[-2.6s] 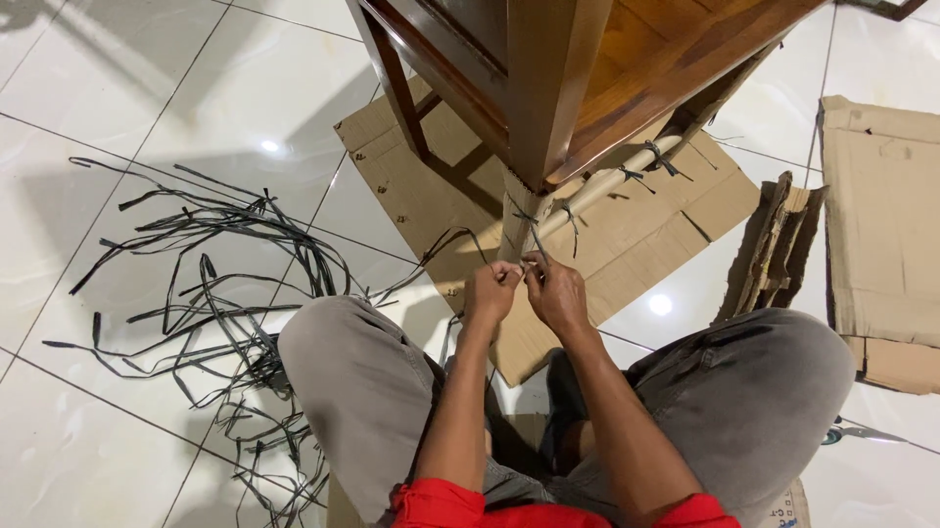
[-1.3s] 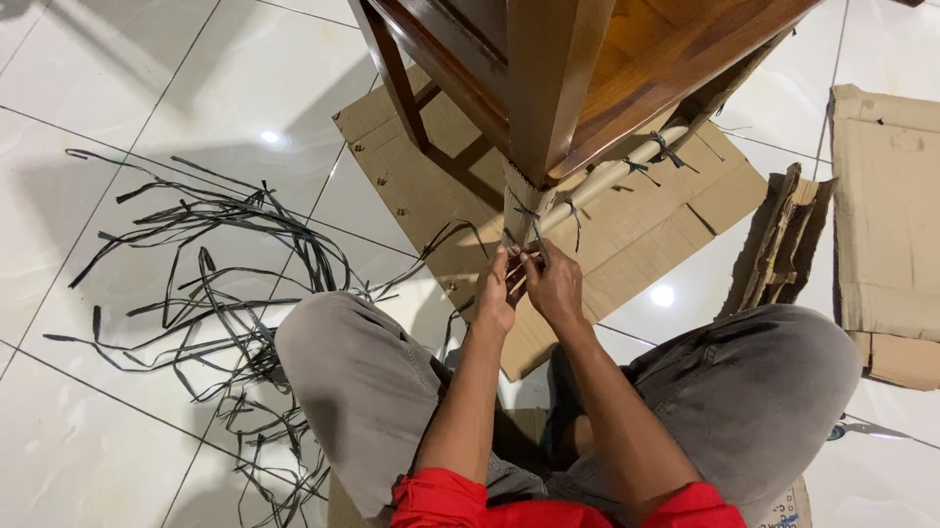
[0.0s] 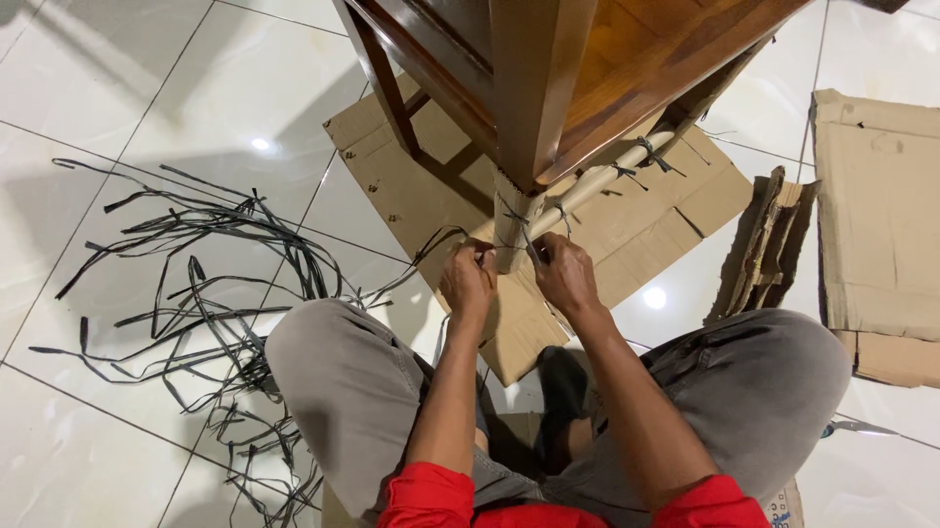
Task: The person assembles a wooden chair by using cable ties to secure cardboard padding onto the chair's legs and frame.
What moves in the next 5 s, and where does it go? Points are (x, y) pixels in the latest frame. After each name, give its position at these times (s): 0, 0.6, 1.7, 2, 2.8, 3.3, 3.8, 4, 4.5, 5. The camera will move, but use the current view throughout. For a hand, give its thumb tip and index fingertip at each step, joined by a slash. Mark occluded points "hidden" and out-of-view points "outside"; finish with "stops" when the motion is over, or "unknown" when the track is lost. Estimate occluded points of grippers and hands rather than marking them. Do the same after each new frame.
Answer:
left hand: (488, 252)/(487, 251) (500, 255)/(500, 256) (494, 241)/(488, 244) (497, 243)/(495, 245) (494, 243)/(495, 244) (505, 253)/(511, 256) (511, 249)/(512, 253) (507, 244)/(515, 246) stops
right hand: (531, 253)/(537, 251) (534, 254)/(540, 253) (530, 271)/(521, 260) (541, 265)/(532, 254) (541, 260)/(534, 253) (527, 256)/(521, 247) stops

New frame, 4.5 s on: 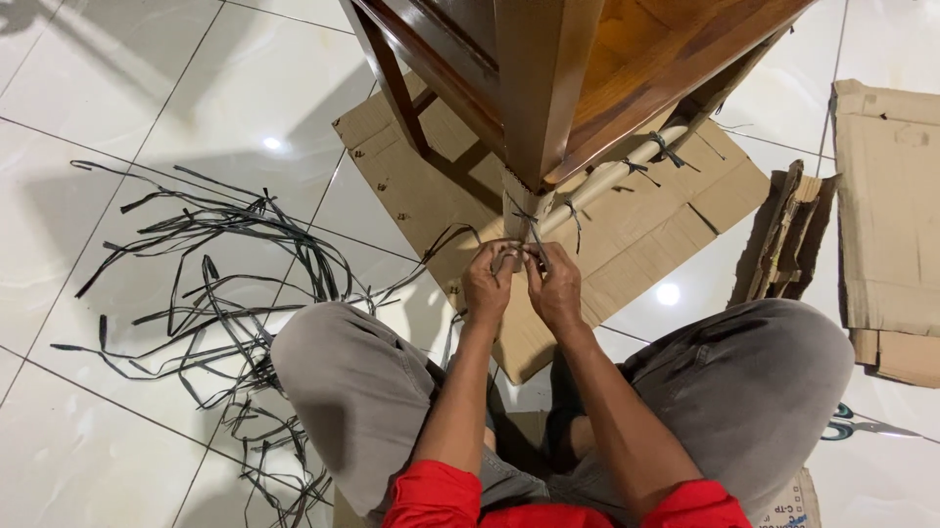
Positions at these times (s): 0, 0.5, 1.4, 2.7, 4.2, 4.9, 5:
right hand: (527, 254)/(524, 248) (527, 253)/(525, 251) (528, 250)/(529, 250) (526, 256)/(523, 254) (531, 261)/(533, 259) (531, 269)/(533, 270) (531, 271)/(531, 271)

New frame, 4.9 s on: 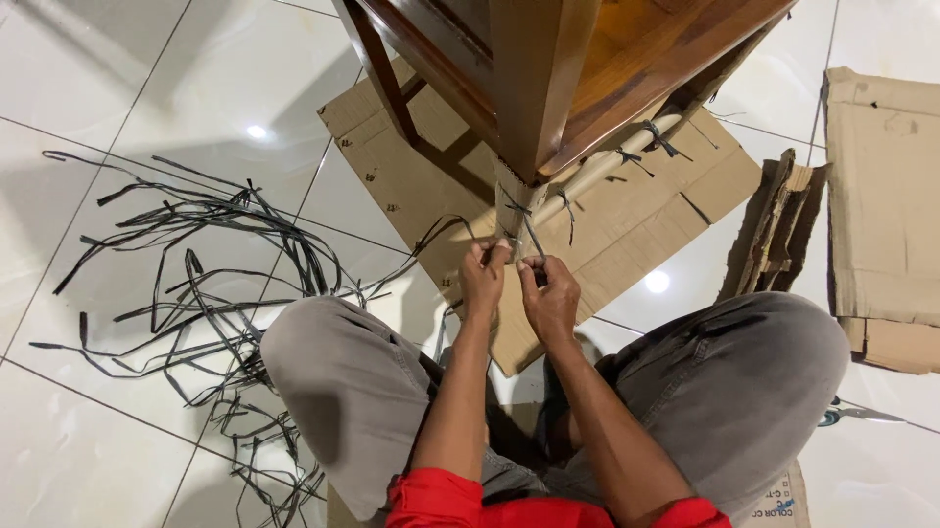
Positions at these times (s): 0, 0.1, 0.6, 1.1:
right hand: (523, 266)/(525, 267) (523, 268)/(523, 268) (513, 276)/(514, 275) (508, 284)/(512, 288)

